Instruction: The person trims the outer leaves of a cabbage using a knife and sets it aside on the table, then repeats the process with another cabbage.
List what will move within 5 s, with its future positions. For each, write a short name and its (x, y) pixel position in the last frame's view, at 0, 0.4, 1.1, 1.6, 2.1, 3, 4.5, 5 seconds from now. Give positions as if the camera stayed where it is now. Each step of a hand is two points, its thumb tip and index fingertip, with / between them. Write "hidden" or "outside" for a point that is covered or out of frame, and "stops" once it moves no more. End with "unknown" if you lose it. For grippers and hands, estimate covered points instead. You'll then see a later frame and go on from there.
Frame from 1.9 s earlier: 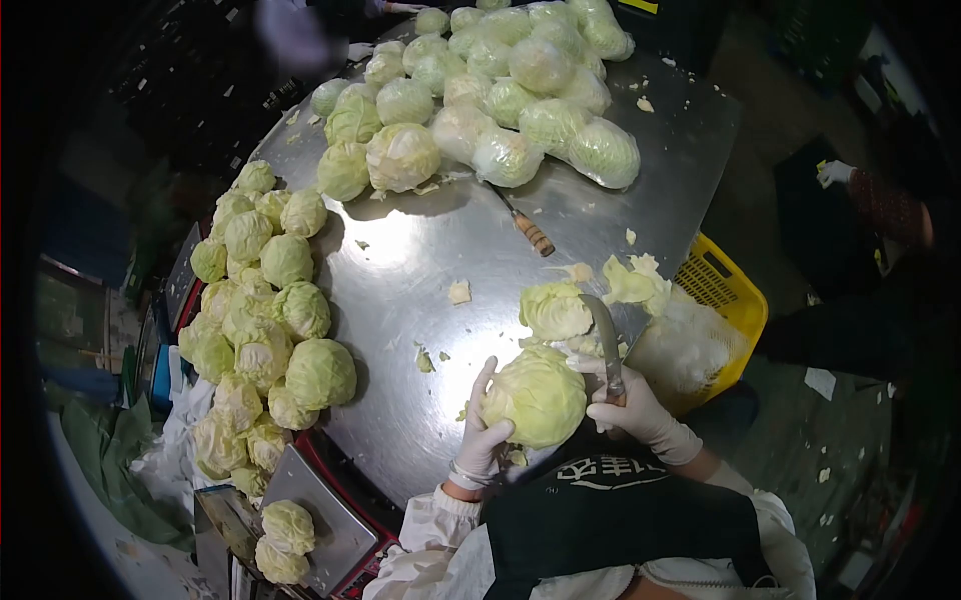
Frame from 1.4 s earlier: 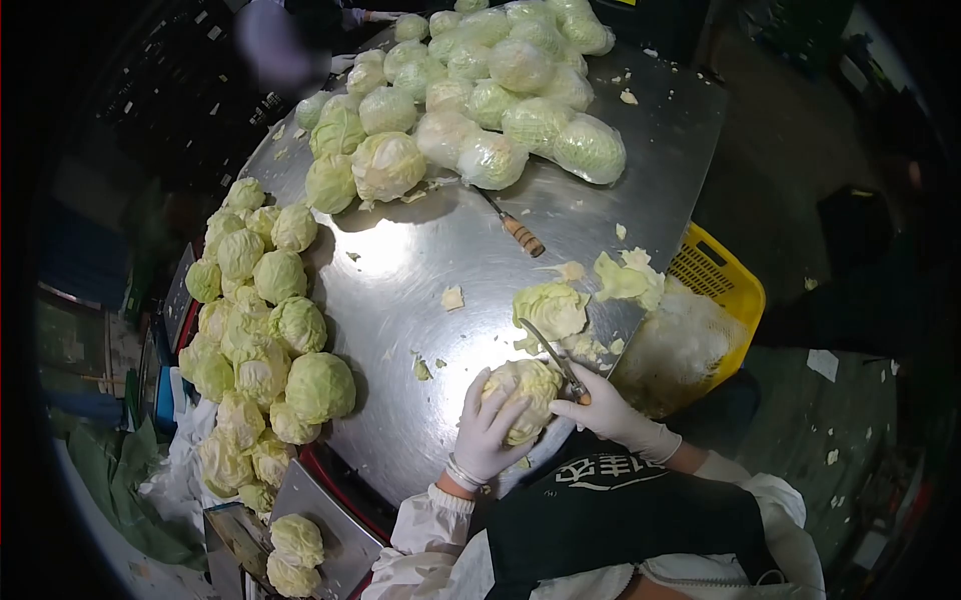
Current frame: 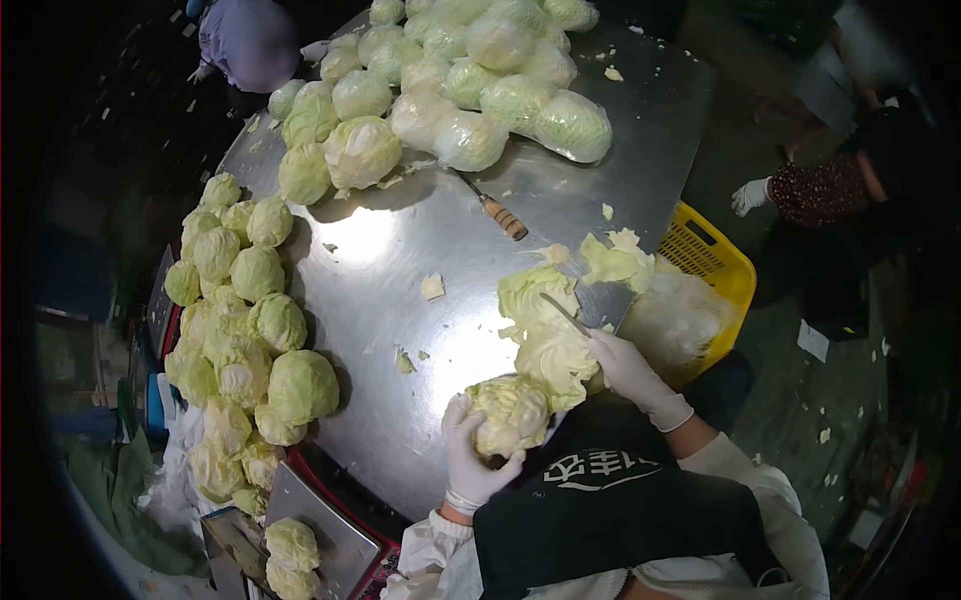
curved knife: (571, 319) (652, 313) hidden hidden hidden (559, 300) (526, 381) (489, 365)
pale green cabbage: (506, 415) (491, 411) (526, 393) (555, 399) (586, 406) (521, 420) (494, 431) (476, 423)
large outer cabbage leaves: (556, 360) (626, 320) hidden hidden hidden hidden hidden hidden
left hand: (522, 446)/(482, 413) (502, 418)/(457, 400) (554, 409)/(509, 373) unknown
right hand: (594, 343)/(587, 337) (668, 333)/(683, 298) (632, 359)/(630, 323) unknown

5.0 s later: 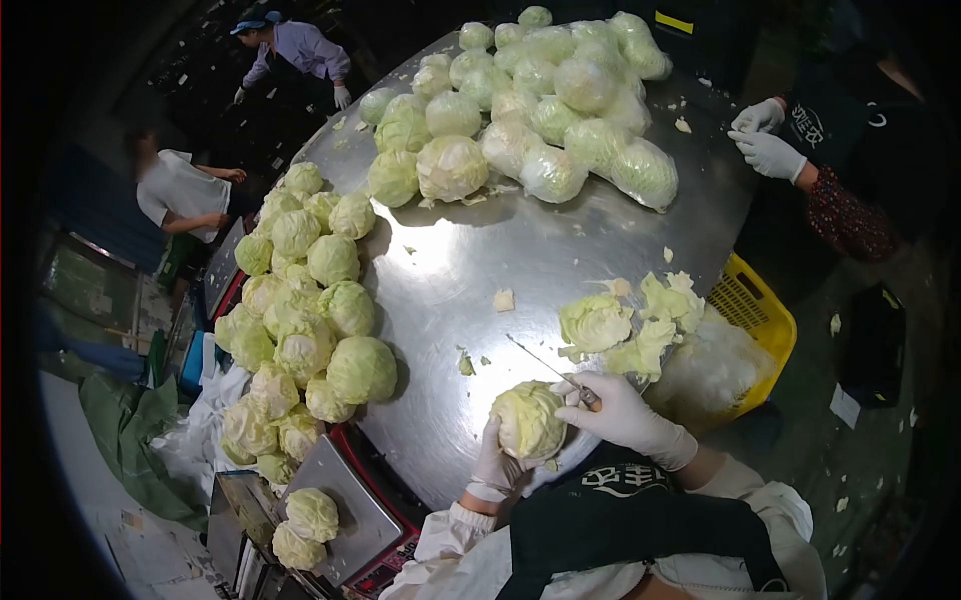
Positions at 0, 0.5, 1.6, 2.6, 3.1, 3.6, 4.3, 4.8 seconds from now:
curved knife: (553, 371) (564, 398) (610, 382) (691, 408) (690, 412) (688, 415) (617, 370) (597, 335)
pale green cabbage: (530, 421) (555, 436) (250, 345) hidden hidden (254, 342) stops
pale yellowish cabbage: (510, 147) (510, 147) (510, 147) (510, 147) (510, 147) (533, 172) (611, 314) (597, 309)
plastic-wrapped cabbage: (553, 172) (553, 172) (553, 172) (554, 174) (555, 174) (542, 222) (566, 359) (550, 346)
left hand: (496, 410)/(533, 400) (561, 445)/(532, 414) (253, 331)/(225, 347) (549, 162)/(546, 158) (560, 153)/(530, 158) (558, 214)/(531, 194) (582, 393)/(540, 327) (561, 377)/(527, 321)
right hand: (566, 416)/(563, 390) (580, 429)/(586, 430) (602, 394)/(604, 373) (686, 419)/(691, 397) (689, 433)/(693, 408) (683, 430)/(686, 405) (644, 406)/(643, 382) (656, 427)/(662, 418)

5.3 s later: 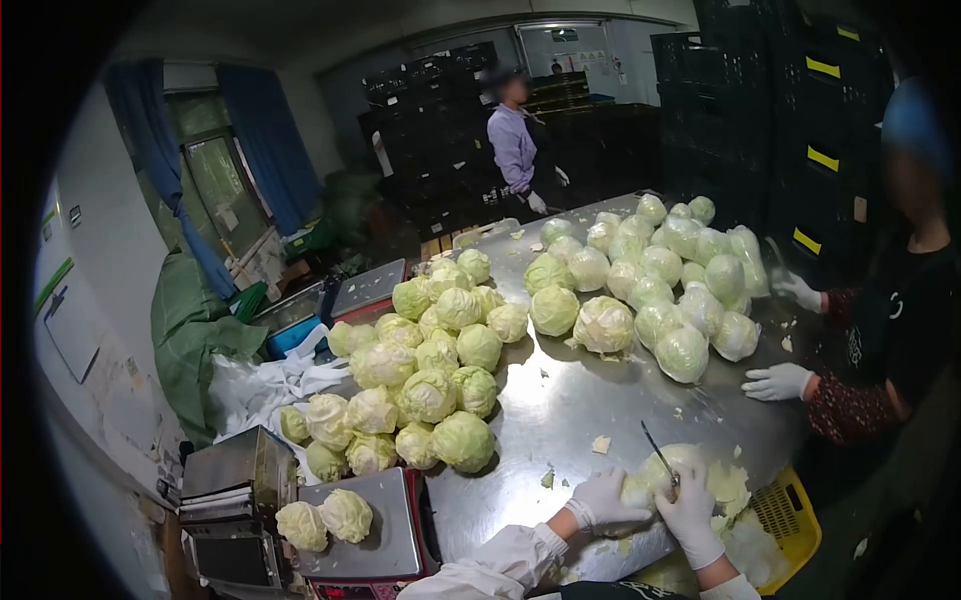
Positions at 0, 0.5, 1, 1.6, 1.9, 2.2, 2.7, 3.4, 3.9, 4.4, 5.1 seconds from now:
curved knife: (662, 457) (651, 431) (714, 435) (711, 451) (677, 446) (676, 426) (664, 455) (649, 488) (685, 477) (660, 488) (656, 483)
pale yellowish cabbage: (679, 468) (669, 463) (684, 478) (647, 489) (611, 483) (596, 479) (539, 484) (622, 515) (649, 512) stops
plastic-wrapped cabbage: (638, 490) (636, 503) (633, 516) (603, 462) (621, 467) (638, 472) (659, 478) (640, 400) stops
white foam net wrapper: hidden hidden hidden (661, 491) (626, 488) (603, 481) (539, 486) (623, 517) (649, 514) stops
left hand: (647, 511)/(625, 472) (664, 506)/(644, 478) (624, 532)/(630, 497) (649, 517)/(645, 455) (602, 492)/(609, 443) (574, 488)/(602, 453) (582, 511)/(578, 475) (623, 515)/(622, 491) (653, 523)/(640, 466) (645, 520)/(640, 504) (628, 518)/(621, 510)
right hand: (664, 494)/(679, 467) (667, 453)/(675, 440) (710, 450)/(716, 446) (688, 485)/(689, 487) (665, 488)/(668, 494) (676, 462)/(679, 467) (694, 462)/(699, 463) (626, 530)/(650, 492) (663, 507)/(665, 503) (661, 516)/(659, 501) (657, 513)/(667, 486)

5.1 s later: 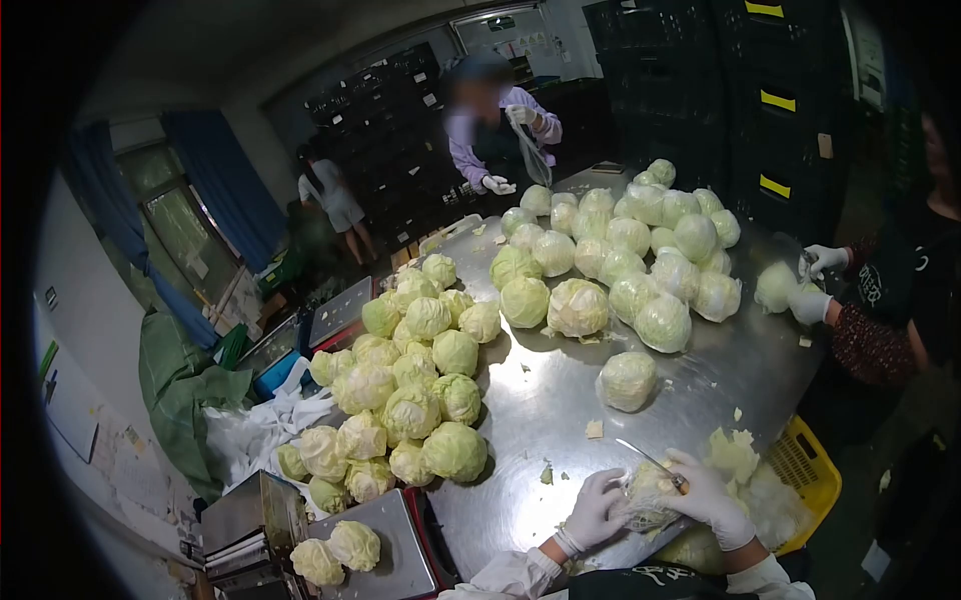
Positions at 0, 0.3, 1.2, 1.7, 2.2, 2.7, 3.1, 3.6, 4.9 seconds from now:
curved knife: (655, 465) (674, 476) (672, 471) (677, 489) (681, 506) (682, 508) (685, 476) (703, 465) (686, 479)
pale yellowish cabbage: (650, 495) (656, 495) (637, 488) (614, 488) (656, 499) (668, 495) (668, 493) (670, 507) (644, 529)
white foam net wrapper: (650, 505) (655, 513) (643, 507) (759, 493) (784, 484) hidden hidden hidden hidden
left hand: (632, 505)/(624, 498) (657, 507)/(647, 501) (634, 487)/(629, 463) (584, 479)/(613, 473) (657, 519)/(647, 470) (676, 499)/(657, 471) (676, 494)/(658, 471) (676, 521)/(660, 488) (654, 555)/(643, 507)
right hand: (661, 496)/(667, 467) (665, 506)/(674, 473) (653, 499)/(647, 499) (785, 492)/(788, 481) (684, 530)/(689, 499) (689, 551)/(691, 520) (700, 523)/(702, 486) (716, 495)/(718, 471) (695, 508)/(687, 505)

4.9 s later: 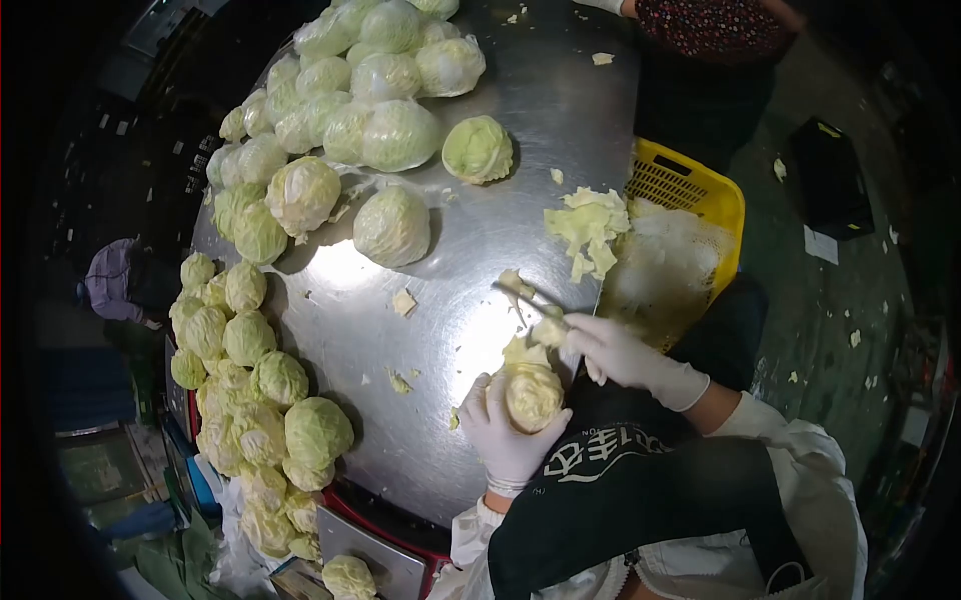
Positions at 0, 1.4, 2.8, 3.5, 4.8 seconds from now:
curved knife: (533, 304) (549, 346) (499, 372) (500, 380) (502, 335)
pale yellowish cabbage: (527, 396) (491, 413) (494, 392) (490, 402) (508, 355)
left hand: (564, 414)/(503, 376) (519, 438)/(462, 391) (493, 401)/(461, 371) (527, 406)/(512, 372) (532, 359)/(478, 346)
right hand: (571, 336)/(559, 331) (547, 388)/(536, 338) (529, 390)/(527, 374) (536, 414)/(516, 369) (545, 351)/(532, 315)

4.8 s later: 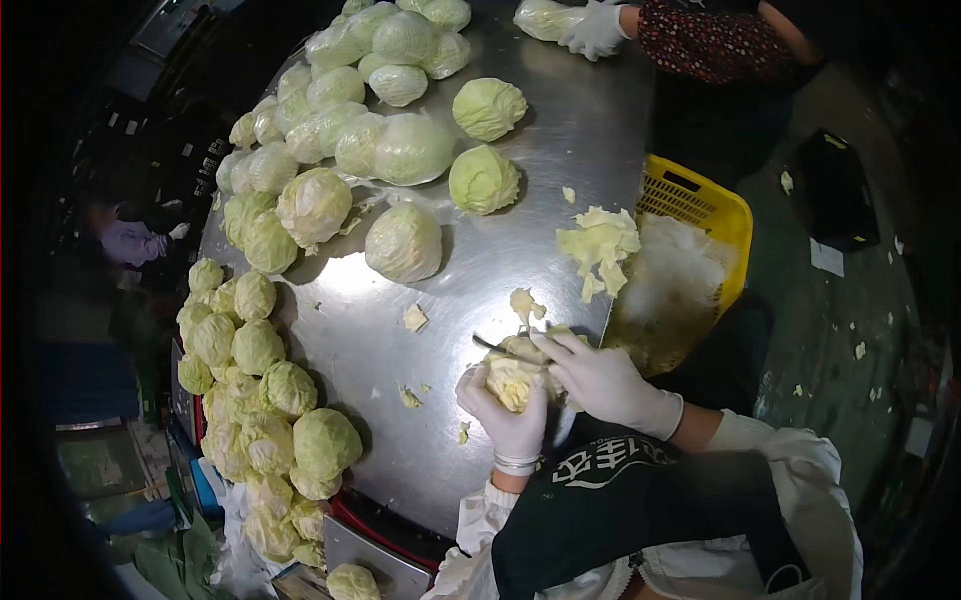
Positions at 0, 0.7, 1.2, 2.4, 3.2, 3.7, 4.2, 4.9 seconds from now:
curved knife: (515, 355) (514, 378) hidden (559, 300) (536, 356) (553, 360) (578, 369) (594, 362)
pale yellowish cabbage: (520, 375) (529, 407) (520, 424) (476, 439) (492, 421) (205, 473) (225, 506) hidden
pale cabbage leaf piece: hidden hidden (553, 358) (581, 329) (592, 324) stops
left hand: (543, 379)/(490, 365) (552, 420)/(509, 393) (544, 443)/(510, 408) (500, 437)/(491, 402) (470, 418)/(473, 393) (212, 458)/(189, 484) (226, 495)/(212, 512) (429, 254)/(374, 208)
right hand: (557, 372)/(544, 337) (554, 417)/(550, 354) (560, 381)/(553, 341) (586, 332)/(585, 299) (552, 426)/(552, 422) (582, 404)/(569, 391) (591, 400)/(583, 389) (618, 400)/(618, 387)

